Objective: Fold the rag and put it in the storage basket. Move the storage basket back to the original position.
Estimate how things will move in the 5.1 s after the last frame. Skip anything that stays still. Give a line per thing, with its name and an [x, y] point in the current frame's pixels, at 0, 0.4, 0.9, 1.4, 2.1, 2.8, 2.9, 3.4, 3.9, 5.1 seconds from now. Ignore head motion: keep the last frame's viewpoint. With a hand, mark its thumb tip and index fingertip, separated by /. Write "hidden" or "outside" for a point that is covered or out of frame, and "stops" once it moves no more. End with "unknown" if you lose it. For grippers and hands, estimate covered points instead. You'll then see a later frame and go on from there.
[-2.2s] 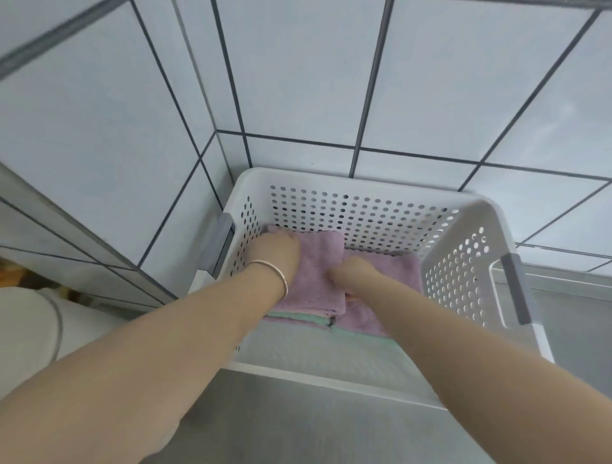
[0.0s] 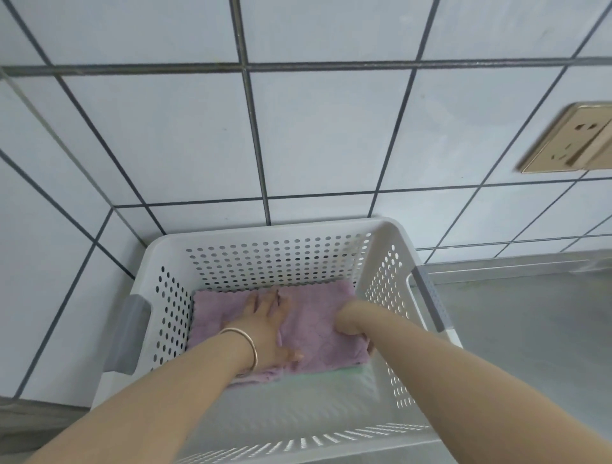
white perforated storage basket: [277, 340] [277, 340] [277, 340] [281, 375] hidden hidden hidden hidden hidden hidden
left hand: [302, 354]/[288, 292] [243, 375]/[265, 305] [288, 319]/[279, 272] [158, 330]/[140, 300] outside unknown
right hand: [344, 319]/[344, 315] [324, 373]/[291, 311] [288, 305]/[277, 280] [414, 281]/[412, 255] outside unknown

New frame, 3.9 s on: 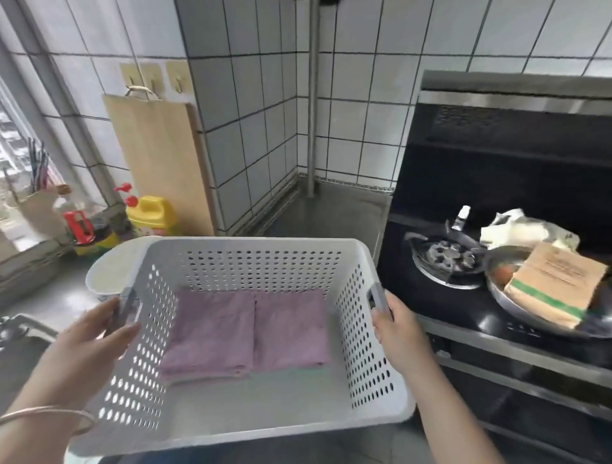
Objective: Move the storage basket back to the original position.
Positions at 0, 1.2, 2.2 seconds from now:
white perforated storage basket: [251, 340] [317, 216] [325, 207]
left hand: [135, 326]/[129, 303] [270, 200]/[259, 194] [293, 209]/[295, 212]
right hand: [374, 306]/[367, 286] [371, 197]/[369, 193] [348, 173]/[348, 168]

